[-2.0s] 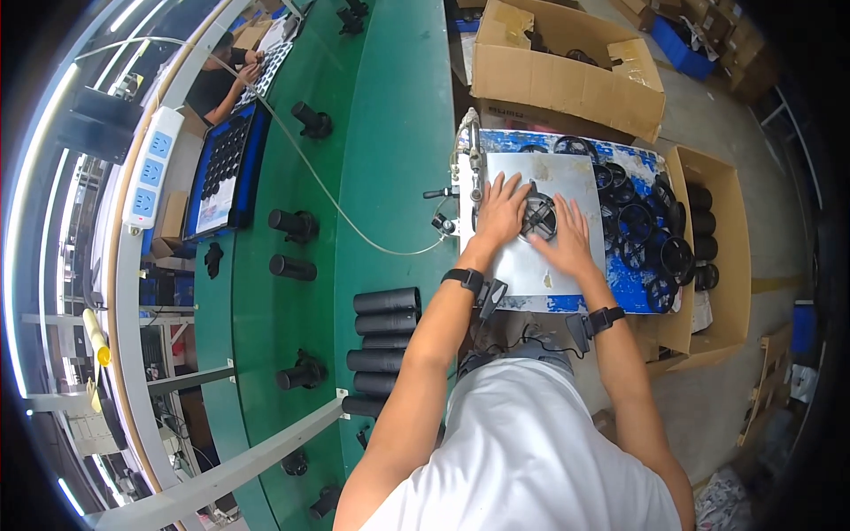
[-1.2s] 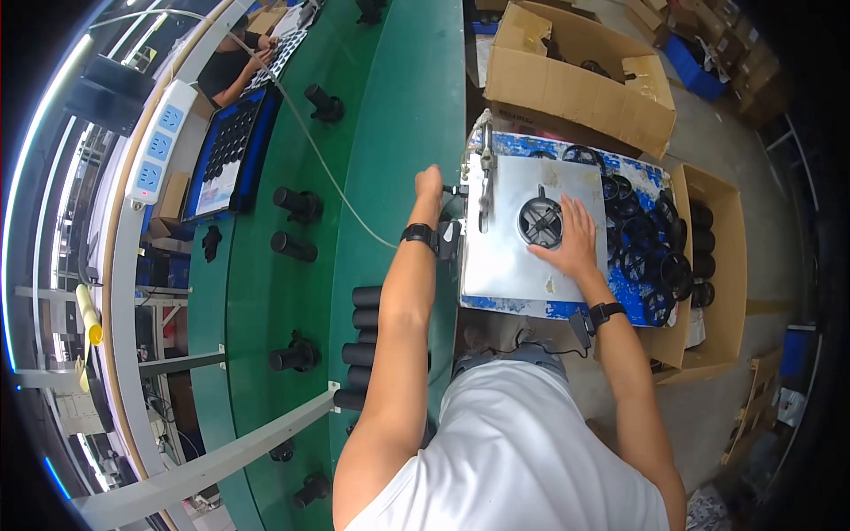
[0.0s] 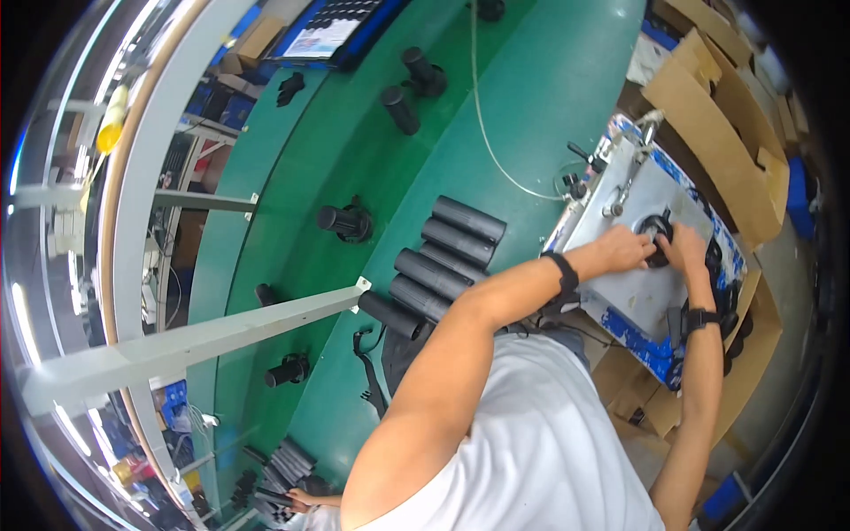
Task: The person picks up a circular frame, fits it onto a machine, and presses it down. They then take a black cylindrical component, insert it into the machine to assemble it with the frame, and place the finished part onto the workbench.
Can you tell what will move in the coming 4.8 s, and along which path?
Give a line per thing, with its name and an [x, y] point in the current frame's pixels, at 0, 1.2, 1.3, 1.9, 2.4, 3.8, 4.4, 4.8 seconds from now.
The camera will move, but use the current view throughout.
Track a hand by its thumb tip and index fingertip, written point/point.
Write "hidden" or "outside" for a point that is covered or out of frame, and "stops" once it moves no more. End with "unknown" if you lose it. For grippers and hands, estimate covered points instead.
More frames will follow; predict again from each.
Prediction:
black circular frame: [655, 240] [653, 241] [653, 241] [653, 241] [653, 241] [653, 241] [665, 238] [493, 219]
black cylindrical component: hidden [583, 311] [596, 314] [656, 332] [686, 240] [673, 242] [687, 239] [602, 225]
left hand: [646, 272]/[640, 257] [582, 266]/[606, 225] [600, 273]/[623, 230] [611, 298]/[620, 331] [571, 310]/[583, 319] [588, 149]/[581, 140] [572, 151]/[561, 137] [596, 253]/[570, 178]
right hand: [662, 236]/[675, 234] [652, 299]/[624, 276] [644, 308]/[606, 287] [687, 360]/[703, 305] [692, 237]/[710, 218] [662, 229]/[682, 224] [705, 232]/[718, 223] [600, 273]/[615, 181]

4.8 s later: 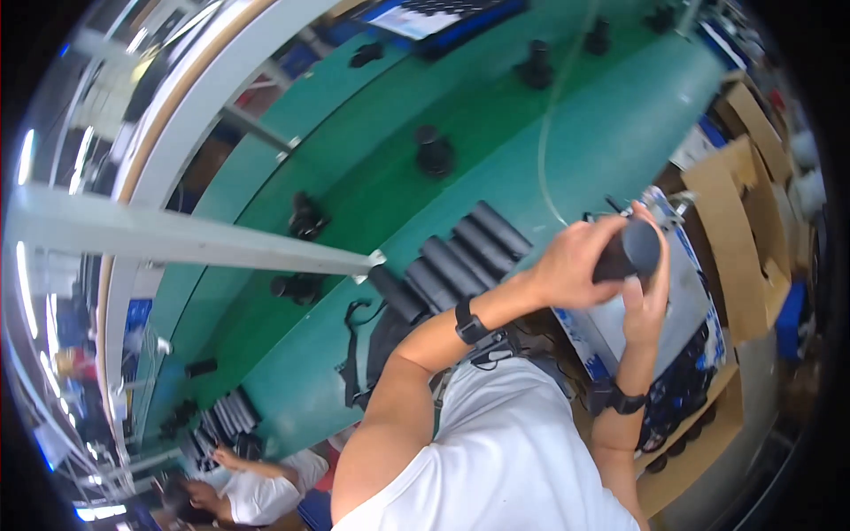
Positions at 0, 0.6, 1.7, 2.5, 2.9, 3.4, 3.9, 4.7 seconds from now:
black circular frame: [533, 233] [368, 190] [450, 185] stops
black cylindrical component: [628, 252] [359, 180] [440, 173] stops
black circular frame: hidden hidden [630, 402] [632, 359] [632, 336] [647, 297] [648, 294] [646, 288]
black machine lever: [615, 206] [615, 206] [615, 206] [615, 206] [615, 206] [615, 206] [615, 206] [590, 194]
left hand: [616, 277]/[611, 207] [381, 177]/[349, 179] [539, 356]/[548, 350] [639, 343]/[633, 343] [634, 336]/[633, 319] [641, 294]/[654, 273] [641, 284]/[666, 268] [600, 183]/[589, 177]
right hand: [625, 282]/[647, 219] [640, 336]/[643, 325] [627, 419]/[623, 428] [632, 372]/[641, 363] [630, 341]/[639, 335] [651, 307]/[666, 296] [635, 309]/[673, 299] [630, 306]/[674, 302]

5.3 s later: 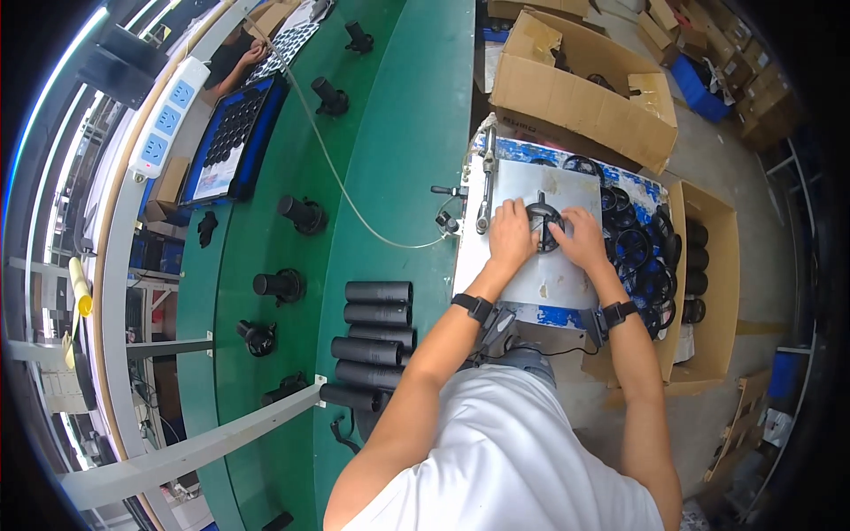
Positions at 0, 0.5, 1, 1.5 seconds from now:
left hand: [535, 230]/[524, 204] [527, 224]/[521, 215] [524, 224]/[522, 216] [533, 256]/[529, 245]

